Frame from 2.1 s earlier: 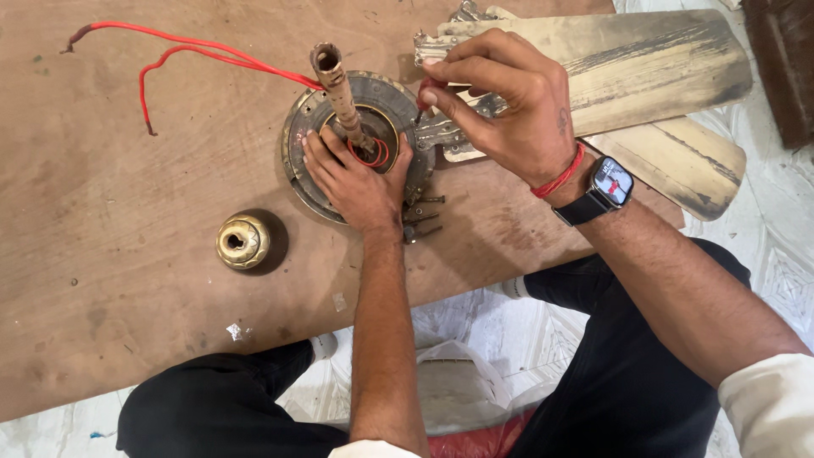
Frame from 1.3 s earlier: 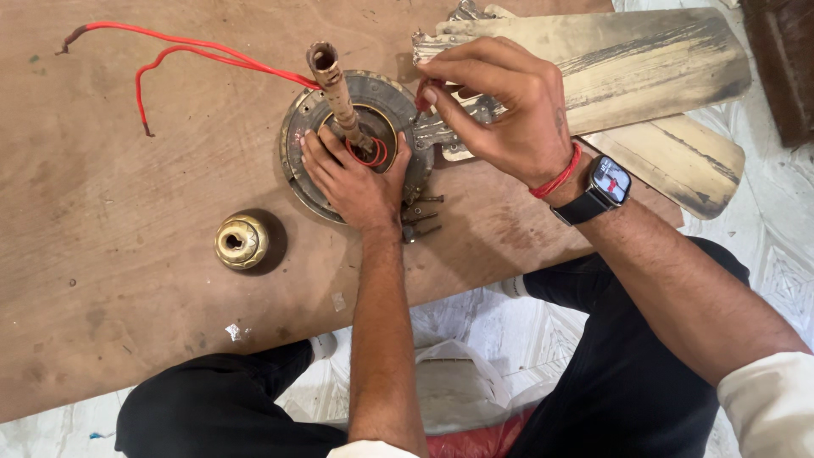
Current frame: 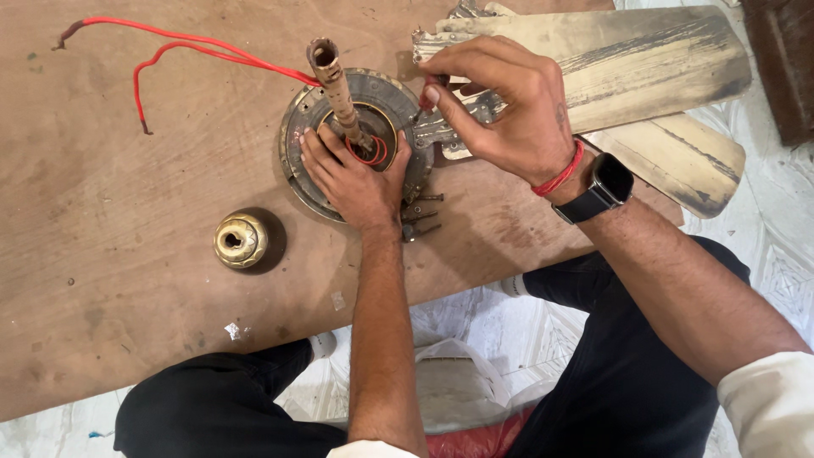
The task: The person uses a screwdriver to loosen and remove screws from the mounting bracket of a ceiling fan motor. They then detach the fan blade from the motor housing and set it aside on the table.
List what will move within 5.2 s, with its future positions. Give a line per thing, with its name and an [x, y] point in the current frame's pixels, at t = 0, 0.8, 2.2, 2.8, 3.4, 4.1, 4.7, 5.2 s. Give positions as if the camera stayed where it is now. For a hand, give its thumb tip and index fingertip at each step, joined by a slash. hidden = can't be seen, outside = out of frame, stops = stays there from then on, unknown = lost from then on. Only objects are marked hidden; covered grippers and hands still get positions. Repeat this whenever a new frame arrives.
red-handled screwdriver: [426, 100] [424, 96] [417, 100] [413, 107] stops
small dark metal screw: [412, 123] [411, 123] [396, 128] [389, 133] stops
right hand: [438, 90]/[428, 68] [425, 99]/[423, 68] [435, 91]/[425, 55] [432, 101]/[425, 67] [428, 105]/[424, 73] [428, 102]/[426, 68] stops

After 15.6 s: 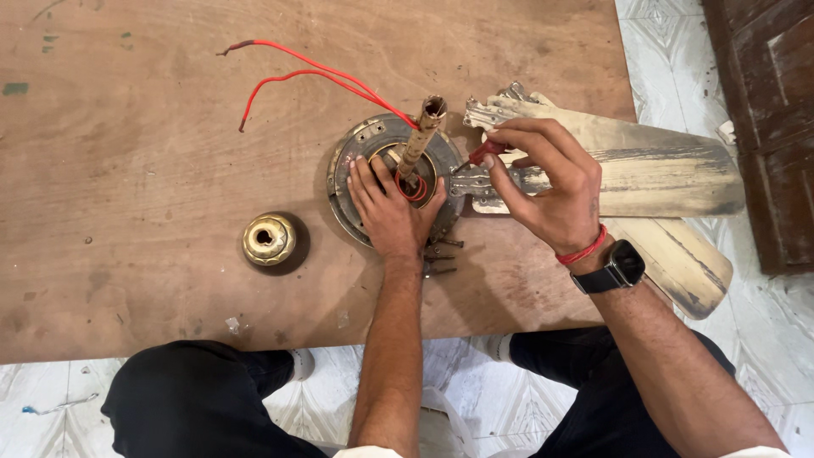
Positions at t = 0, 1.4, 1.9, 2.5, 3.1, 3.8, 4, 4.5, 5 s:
red-handled screwdriver: [476, 156] [474, 155] [471, 158] [472, 160] [472, 159] [472, 156] [471, 156] [477, 153] [502, 157]
right hand: [489, 156]/[491, 133] [486, 157]/[489, 132] [484, 159]/[486, 134] [482, 163]/[485, 135] [481, 163]/[482, 135] [490, 159]/[485, 133] [489, 159]/[484, 135] [496, 153]/[497, 117] [511, 128]/[511, 104]

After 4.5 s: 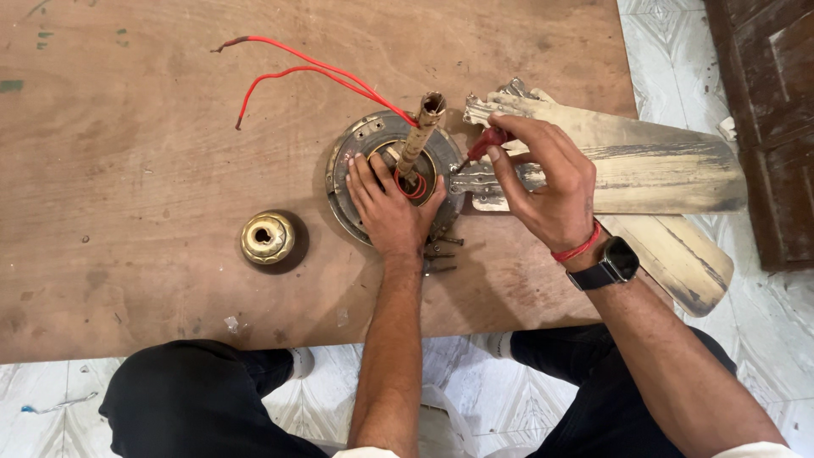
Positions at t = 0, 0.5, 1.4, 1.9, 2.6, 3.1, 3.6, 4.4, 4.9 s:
red-handled screwdriver: [477, 150] [502, 154] hidden hidden hidden [549, 240] [549, 240] [500, 169] [484, 162]
small dark metal screw: [453, 170] [456, 168] [456, 168] [460, 168] [461, 211] [449, 239] [447, 239] hidden hidden
right hand: [496, 149]/[497, 113] [511, 124]/[511, 100] [484, 165]/[474, 148] [466, 175]/[464, 164] [468, 212]/[462, 206] [465, 246]/[450, 246] [466, 248]/[458, 244] [499, 156]/[497, 139] [486, 152]/[488, 140]

